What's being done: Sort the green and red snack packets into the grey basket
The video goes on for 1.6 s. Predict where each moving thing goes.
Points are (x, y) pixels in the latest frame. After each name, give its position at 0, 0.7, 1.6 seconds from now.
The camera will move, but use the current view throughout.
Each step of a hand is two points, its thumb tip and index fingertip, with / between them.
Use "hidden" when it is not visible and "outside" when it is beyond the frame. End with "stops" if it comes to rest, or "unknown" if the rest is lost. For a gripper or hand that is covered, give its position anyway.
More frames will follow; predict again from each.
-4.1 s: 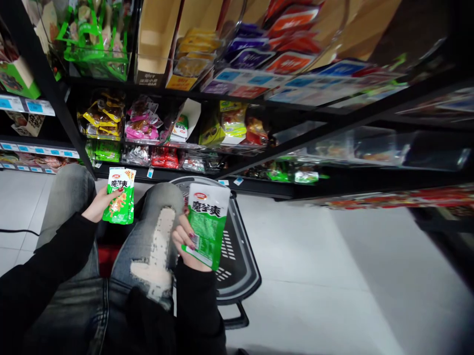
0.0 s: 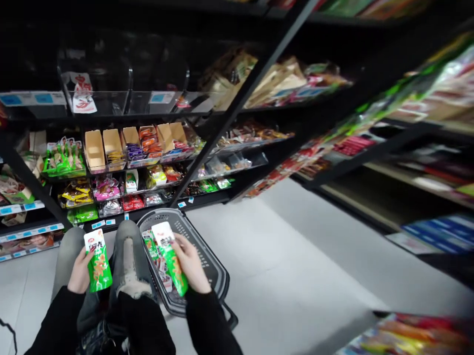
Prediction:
small stack of green and white snack packets: (98, 260) (129, 246) (176, 254)
left hand: (95, 249)/(94, 244) (130, 244)/(124, 234) (83, 257)/(72, 245)
right hand: (171, 241)/(169, 236) (143, 232)/(140, 235) (181, 245)/(180, 251)

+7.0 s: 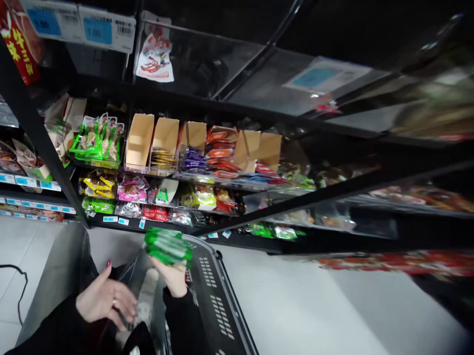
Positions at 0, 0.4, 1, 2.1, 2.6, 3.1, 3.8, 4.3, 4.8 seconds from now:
thick stack of green and white snack packets: (167, 248) (120, 304) (116, 268) (116, 254) (116, 261) (120, 263) (117, 259) stops
green and white snack packet: hidden hidden hidden hidden hidden (119, 263) (127, 260) (161, 263) (138, 259)
right hand: (155, 252)/(157, 249) (130, 283)/(124, 294) (118, 267)/(125, 261) (146, 261)/(146, 256) (146, 262)/(136, 256) unknown

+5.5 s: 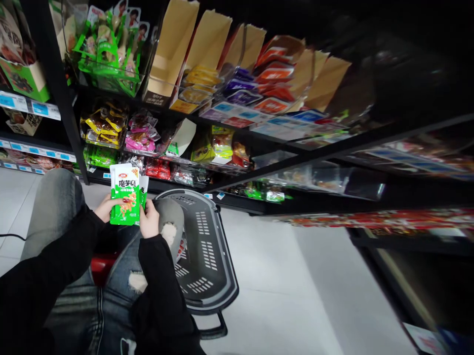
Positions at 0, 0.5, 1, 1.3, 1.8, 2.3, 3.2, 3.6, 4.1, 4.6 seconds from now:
green and white snack packet: hidden (130, 200) (157, 197) (173, 205) (156, 201) hidden hidden hidden hidden hidden
green and white snack packet: hidden hidden hidden hidden hidden hidden (128, 202) (141, 202) (173, 211) hidden
right hand: (139, 204)/(138, 202) (137, 204)/(141, 201) (158, 202)/(159, 203) (164, 202)/(162, 207) (153, 199)/(145, 208) (145, 202)/(138, 204) (130, 205)/(139, 202) (145, 202)/(152, 202) (172, 203)/(164, 202) unknown

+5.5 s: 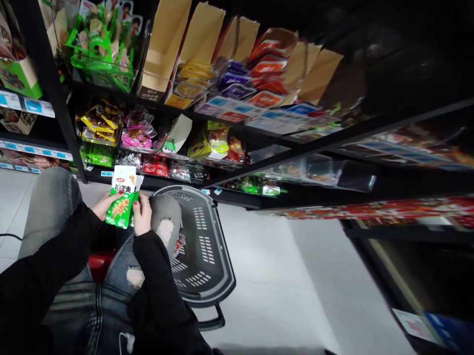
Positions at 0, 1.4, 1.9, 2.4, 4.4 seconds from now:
green and white snack packet: (122, 197) (162, 208) hidden hidden hidden
right hand: (131, 200)/(134, 193) (163, 206)/(158, 189) unknown

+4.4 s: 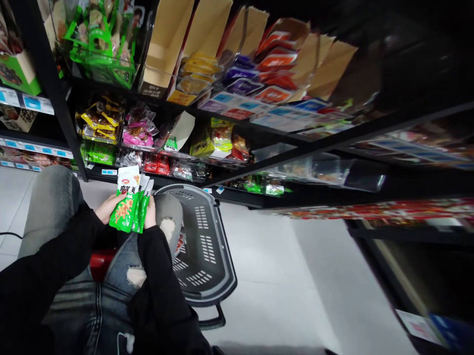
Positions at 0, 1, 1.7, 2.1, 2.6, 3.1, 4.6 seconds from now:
thick stack of green and white snack packets: (130, 199) (125, 197) (124, 193) (128, 197) (125, 190) (126, 191) (122, 193)
green and white snack packet: (125, 199) (146, 197) (174, 207) hidden hidden hidden hidden
left hand: (130, 194)/(132, 195) (128, 190)/(129, 193) (125, 187)/(125, 190) (127, 191)/(127, 191) (126, 190)/(126, 187) (127, 192)/(121, 178) (126, 195)/(124, 188)

